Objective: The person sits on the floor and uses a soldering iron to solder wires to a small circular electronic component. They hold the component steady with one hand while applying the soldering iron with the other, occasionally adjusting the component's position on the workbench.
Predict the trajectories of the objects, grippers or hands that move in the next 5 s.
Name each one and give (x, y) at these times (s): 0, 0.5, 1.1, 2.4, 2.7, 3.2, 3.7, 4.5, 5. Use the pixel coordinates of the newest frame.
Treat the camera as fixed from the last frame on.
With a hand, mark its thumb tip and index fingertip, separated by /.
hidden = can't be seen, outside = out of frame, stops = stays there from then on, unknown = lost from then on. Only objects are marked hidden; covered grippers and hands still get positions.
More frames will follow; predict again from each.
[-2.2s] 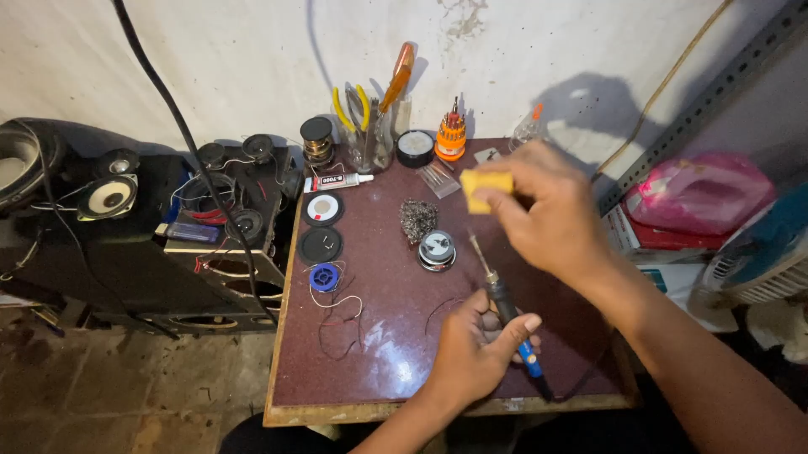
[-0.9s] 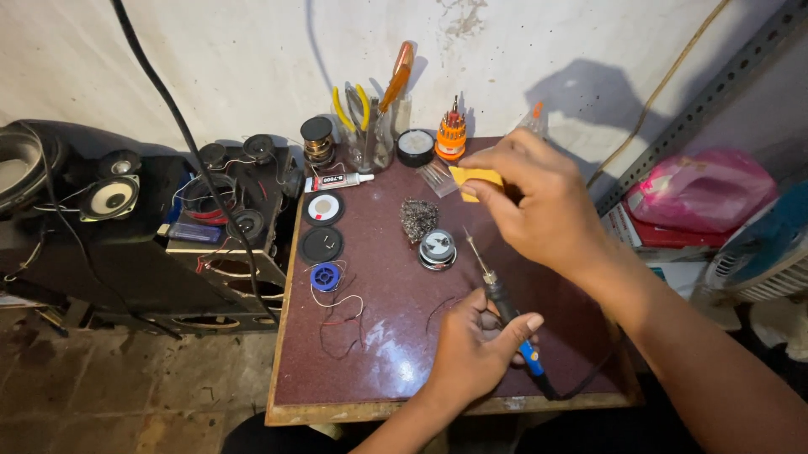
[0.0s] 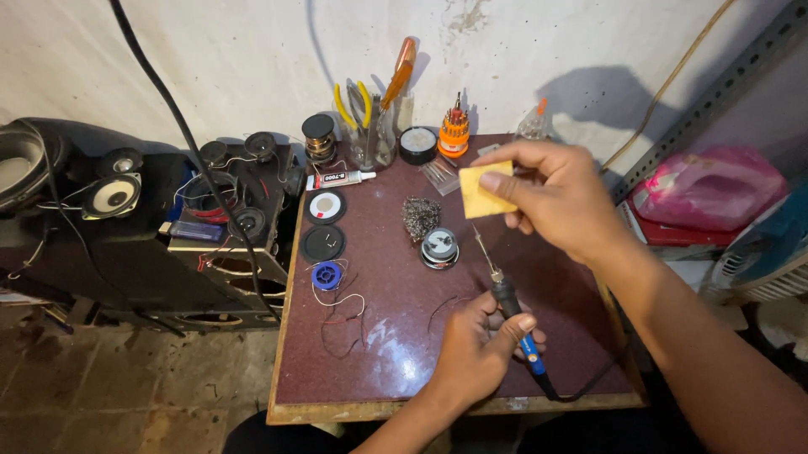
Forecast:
blue and black soldering iron: (511, 306) (509, 305) (501, 302) (553, 288) (593, 284) (595, 262) (589, 264) (583, 268) (584, 270)
yellow square sponge: (487, 189) (485, 202) (528, 159) (495, 219) stops
blue spool of solder wire: (327, 275) (327, 275) (327, 275) (327, 275) (327, 275) (327, 275) (327, 275) (320, 281) (352, 268)
left hand: (532, 316)/(525, 321) (530, 315)/(525, 317) (525, 313)/(521, 313) (586, 297)/(580, 289) (618, 325)/(598, 308) (339, 287)/(344, 274) (307, 286)/(303, 251) (307, 245)/(309, 241) (361, 232)/(368, 228)
right hand: (483, 183)/(474, 164) (480, 196)/(468, 180) (531, 152)/(523, 139) (624, 343)/(598, 294) (648, 303)/(623, 283) (625, 252)/(620, 266) (620, 258)/(612, 267) (615, 261)/(607, 267) (615, 262)/(605, 267)

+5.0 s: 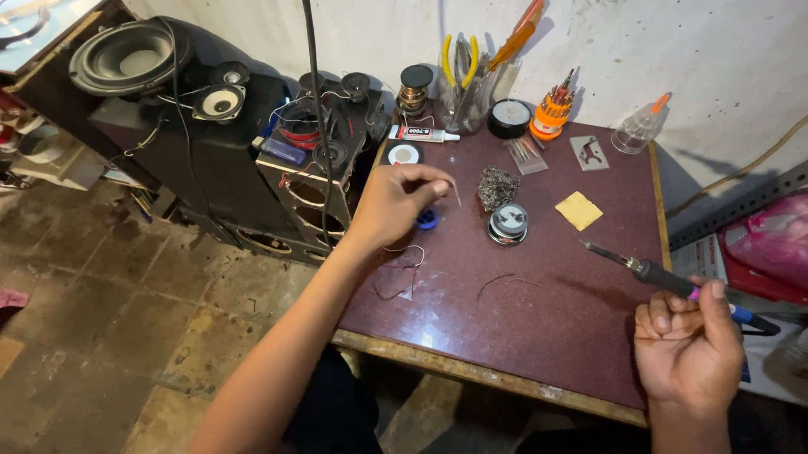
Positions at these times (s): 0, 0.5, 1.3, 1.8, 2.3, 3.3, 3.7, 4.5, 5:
blue spool of solder wire: (425, 219) (449, 220) stops
white wire piece: (409, 248) (409, 248) (407, 237) (302, 207) (284, 96) hidden hidden hidden hidden
thin black and red wire pieces: (389, 276) (389, 276) (389, 276) (389, 276) (389, 276) (389, 276) (398, 229) (402, 269) (397, 315)
left hand: (446, 185)/(453, 183) (407, 224)/(409, 196) (395, 239)/(381, 242) (293, 199)/(290, 199) (288, 104)/(280, 111) (400, 285)/(396, 265) (402, 247)/(395, 232) (396, 271)/(388, 270) (386, 344)/(389, 314)

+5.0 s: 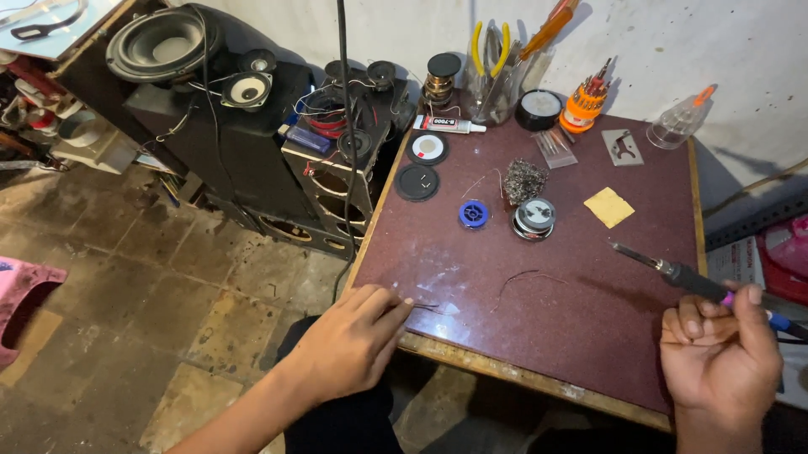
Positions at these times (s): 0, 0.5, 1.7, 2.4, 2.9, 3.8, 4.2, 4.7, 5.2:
blue and black soldering iron: (698, 285) (696, 287) (698, 285) (697, 285) (694, 275) (659, 251) (661, 251) (642, 249) (626, 244)
thin black and red wire pieces: (423, 306) (412, 319) hidden hidden hidden hidden hidden hidden hidden
left hand: (407, 335)/(410, 305) (366, 335)/(395, 321) (268, 92)/(270, 80) (503, 185)/(518, 164) (509, 226)/(512, 224) (515, 232)/(524, 228) (508, 224)/(511, 223) (514, 227)/(508, 225) (515, 228)/(509, 225)
right hand: (750, 287)/(732, 293) (746, 288)/(731, 293) (745, 289)/(727, 296) (749, 291)/(731, 290) (736, 283)/(731, 280) (696, 239)/(690, 248) (698, 239)/(693, 248) (673, 236)/(679, 247) (655, 232)/(665, 244)

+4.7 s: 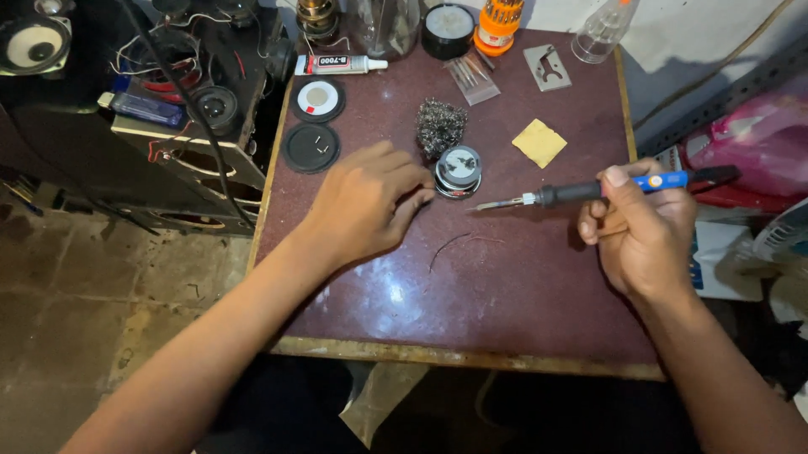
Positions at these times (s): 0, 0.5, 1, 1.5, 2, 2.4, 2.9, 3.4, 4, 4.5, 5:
blue and black soldering iron: (578, 192) (560, 189) (564, 186) (562, 185) (562, 185) (560, 184) (561, 183) (559, 183) (568, 190) (584, 226) (567, 247)
left hand: (430, 191)/(423, 189) (431, 192)/(424, 189) (429, 191)/(419, 191) (427, 193)/(422, 190) (428, 193)/(421, 189) (428, 193)/(421, 189) (428, 194)/(419, 190) (428, 193)/(419, 189) (422, 192)/(419, 191) (420, 188)/(422, 190) (421, 213)/(425, 215)
right hand: (611, 172)/(618, 184) (591, 169)/(602, 182) (598, 167)/(604, 181) (598, 167)/(604, 179) (597, 166)/(605, 177) (595, 165)/(601, 177) (596, 164)/(605, 177) (594, 163)/(601, 178) (604, 169)/(606, 182) (641, 241)/(611, 212) (617, 270)/(589, 245)

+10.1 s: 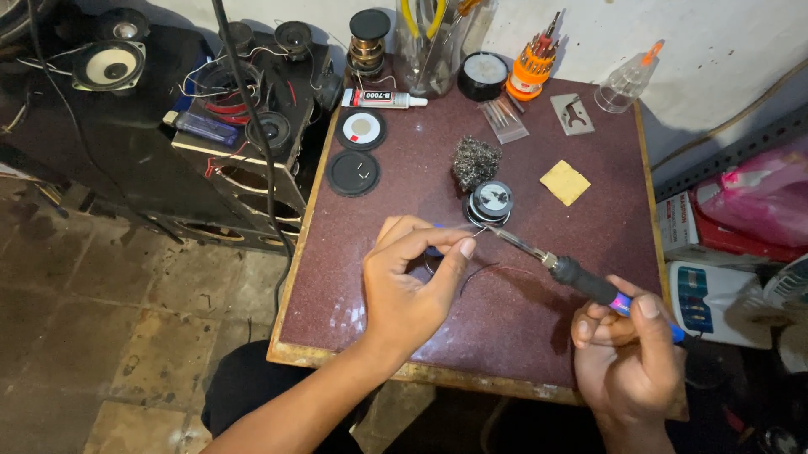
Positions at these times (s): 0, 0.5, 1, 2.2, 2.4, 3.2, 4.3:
blue and black soldering iron: (592, 285) (592, 285) (612, 270) (604, 237) (596, 234) (589, 229) (587, 227)
blue spool of solder wire: (434, 246) (434, 248) (422, 253) (447, 235) stops
left hand: (467, 242)/(470, 242) (467, 243)/(470, 240) (466, 243)/(469, 232) (463, 232)/(461, 224) stops
right hand: (646, 304)/(613, 283) (644, 303)/(613, 283) (657, 290)/(633, 267) (640, 229)/(625, 233) (630, 226)/(620, 230) (622, 218)/(610, 224) (619, 219)/(611, 227)

